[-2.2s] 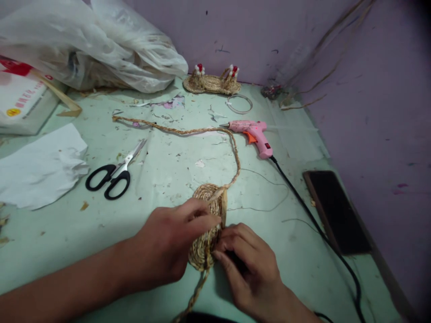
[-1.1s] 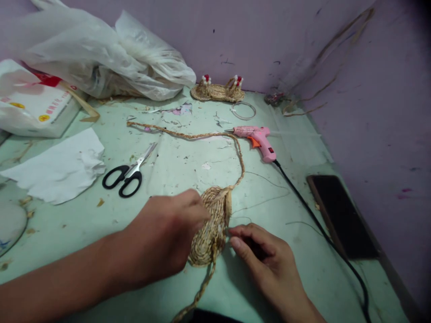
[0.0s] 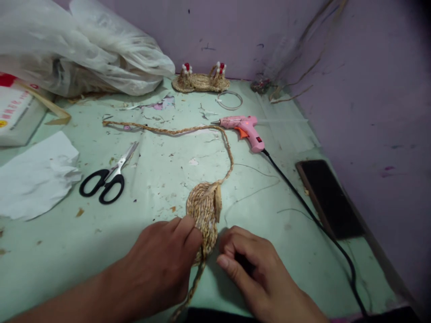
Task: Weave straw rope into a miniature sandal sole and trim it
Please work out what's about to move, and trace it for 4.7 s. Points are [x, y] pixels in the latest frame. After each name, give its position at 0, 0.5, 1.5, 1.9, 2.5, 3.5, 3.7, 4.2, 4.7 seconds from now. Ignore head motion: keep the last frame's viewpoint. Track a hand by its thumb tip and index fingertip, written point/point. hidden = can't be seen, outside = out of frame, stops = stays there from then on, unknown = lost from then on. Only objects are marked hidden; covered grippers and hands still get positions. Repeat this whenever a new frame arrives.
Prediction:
short braided straw rope: [199, 271] [202, 267] [188, 307] [185, 305] [181, 275] [188, 279] [188, 277] [191, 273] [191, 272]
thin thread: [275, 181] [271, 183] [280, 196] [282, 194] hidden [265, 191] [266, 190] [162, 216] [165, 223]
left hand: [175, 254]/[189, 255] [192, 254]/[192, 262] [191, 258]/[195, 265] [188, 249]/[189, 256] [173, 222]/[175, 229] [184, 231]/[206, 217] [185, 239]/[204, 227] unknown
right hand: [225, 256]/[234, 272] [218, 243]/[227, 262] [208, 256]/[208, 269] [205, 239]/[208, 238] [182, 223]/[192, 217] [189, 231]/[190, 238] [190, 230]/[193, 240] [191, 232]/[192, 240] [189, 229]/[188, 237]

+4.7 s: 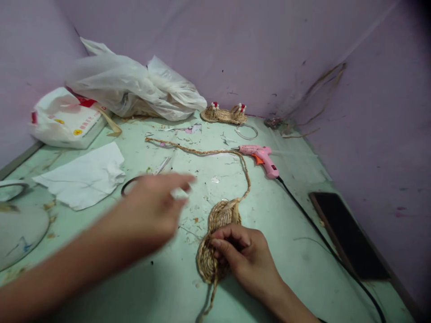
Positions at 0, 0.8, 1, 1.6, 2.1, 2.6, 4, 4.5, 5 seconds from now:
short braided straw rope: [215, 282] [213, 295] [213, 294] [210, 294] [215, 291] [216, 293] [216, 294] [216, 292] [218, 297]
thin thread: [189, 231] [124, 209] [123, 208] [123, 207] [127, 205] [130, 207] [130, 206] [130, 211] hidden
left hand: [176, 193]/[188, 181] [209, 238]/[211, 248] [207, 235]/[208, 243] [209, 235]/[210, 247] [213, 236]/[212, 244] [212, 238]/[211, 244] [195, 228]/[193, 237] [202, 225]/[204, 236] [214, 235]/[206, 245]
right hand: [214, 239]/[212, 248] [214, 245]/[218, 232] [218, 245]/[219, 246] [224, 238]/[217, 243] [226, 234]/[216, 233] [226, 246]/[218, 242] [231, 251]/[230, 260] [219, 240]/[212, 225] [229, 243]/[224, 247]

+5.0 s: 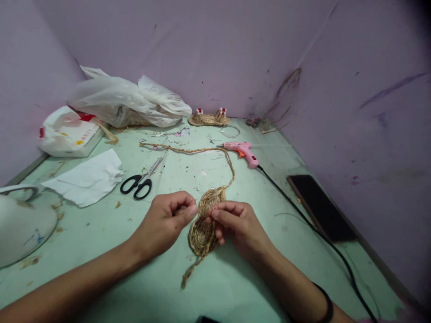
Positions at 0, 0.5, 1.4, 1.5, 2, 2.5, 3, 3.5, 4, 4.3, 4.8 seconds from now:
black-handled scissors: [143, 179] [145, 178] [149, 177] [147, 176] [131, 186] [142, 177] [155, 167] [192, 224] [201, 226] stops
short braided straw rope: [203, 254] [217, 252] [221, 228] [214, 225] [226, 210] [231, 199] [225, 213] [228, 211] [223, 220] stops
thin thread: hidden hidden [171, 188] [172, 186] [175, 189] [178, 191] [180, 193] [155, 190] stops
left hand: [198, 207]/[192, 217] [172, 174]/[168, 178] [131, 190]/[137, 189] [133, 192]/[140, 190] [119, 190]/[125, 189] unknown
right hand: [210, 213]/[208, 218] [219, 206]/[222, 212] [225, 194]/[224, 198] [225, 195]/[219, 195] [240, 185]/[235, 183] [251, 180]/[249, 177] [232, 189]/[228, 188] [233, 192]/[233, 197] [222, 203]/[223, 207] stops

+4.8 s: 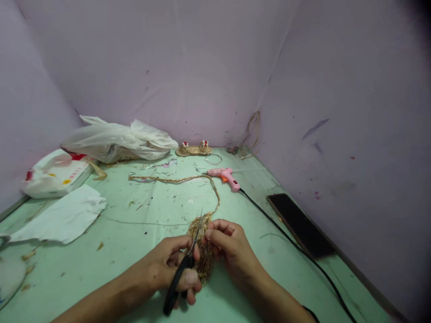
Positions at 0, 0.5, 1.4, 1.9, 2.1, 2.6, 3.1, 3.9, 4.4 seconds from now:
black-handled scissors: [189, 260] [191, 262] [190, 263] [160, 215] [141, 205] [136, 210] stops
short braided straw rope: [209, 251] [209, 251] [210, 252] [212, 250] [219, 255] [209, 285] [165, 253] [148, 265] [148, 265]
long braided straw rope: [189, 178] [189, 178] [189, 178] [189, 178] [189, 178] [189, 178] [167, 184] [208, 208] [226, 221]
left hand: [199, 279]/[194, 260] [195, 292]/[198, 261] [199, 283]/[197, 258] [170, 221]/[169, 212] [143, 210]/[139, 212] [193, 236]/[191, 254] [161, 213]/[160, 220] [156, 221]/[164, 214] [181, 236]/[181, 240]
right hand: [206, 233]/[208, 237] [205, 233]/[208, 237] [207, 231]/[208, 235] [213, 225]/[215, 228] [221, 217]/[223, 222] [201, 237]/[205, 242] [162, 190]/[167, 195] [153, 191]/[161, 196] [176, 252]/[184, 247]

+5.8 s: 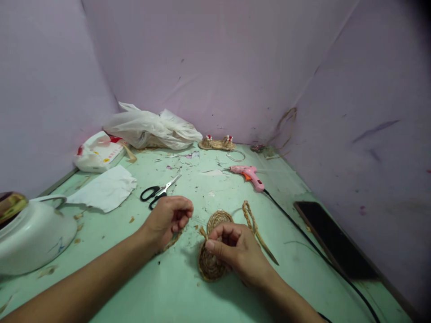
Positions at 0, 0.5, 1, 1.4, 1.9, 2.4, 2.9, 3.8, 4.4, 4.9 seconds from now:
long braided straw rope: [251, 221] [255, 216] [252, 212] [249, 206] [276, 213] [276, 212] [265, 210] [265, 215] [264, 219] [263, 224]
left hand: [194, 208]/[193, 216] [211, 227]/[207, 233] [210, 233]/[209, 240] [166, 187]/[167, 190] [214, 226]/[216, 234] [212, 202]/[209, 210] [177, 185]/[179, 182] [210, 216]/[204, 222] [211, 219]/[208, 226] [212, 229]/[212, 237]
right hand: [203, 242]/[212, 245] [211, 238]/[211, 242] [211, 238]/[208, 247] [222, 223]/[222, 232] [237, 208]/[239, 215] [234, 215]/[233, 216] [229, 219]/[231, 222] [228, 214]/[226, 216] [217, 222]/[216, 226] [209, 240]/[218, 251]

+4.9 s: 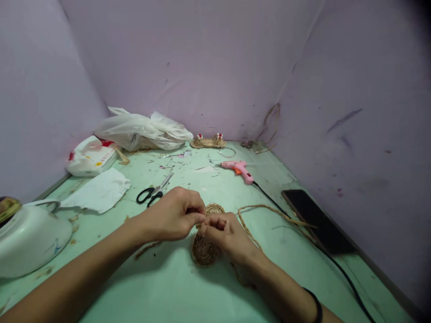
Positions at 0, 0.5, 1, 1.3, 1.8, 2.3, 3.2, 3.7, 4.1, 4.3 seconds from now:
long braided straw rope: [246, 208] [257, 205] [246, 203] [243, 207] [244, 206] [246, 210] [252, 283] [248, 276] [189, 320] [189, 316]
left hand: [201, 217]/[201, 225] [207, 219]/[204, 231] [209, 215]/[201, 224] [203, 227]/[199, 237] [208, 221]/[205, 234] [209, 209]/[211, 212] [208, 211]/[205, 214] [201, 206]/[197, 209] [181, 186]/[175, 187] [199, 210]/[198, 212]
right hand: [198, 227]/[207, 236] [216, 208]/[217, 217] [213, 216]/[214, 225] [211, 224]/[214, 234] [214, 212]/[213, 221] [210, 211]/[216, 224] [212, 221]/[215, 223] [224, 203]/[225, 221] outside [215, 240]/[215, 250]

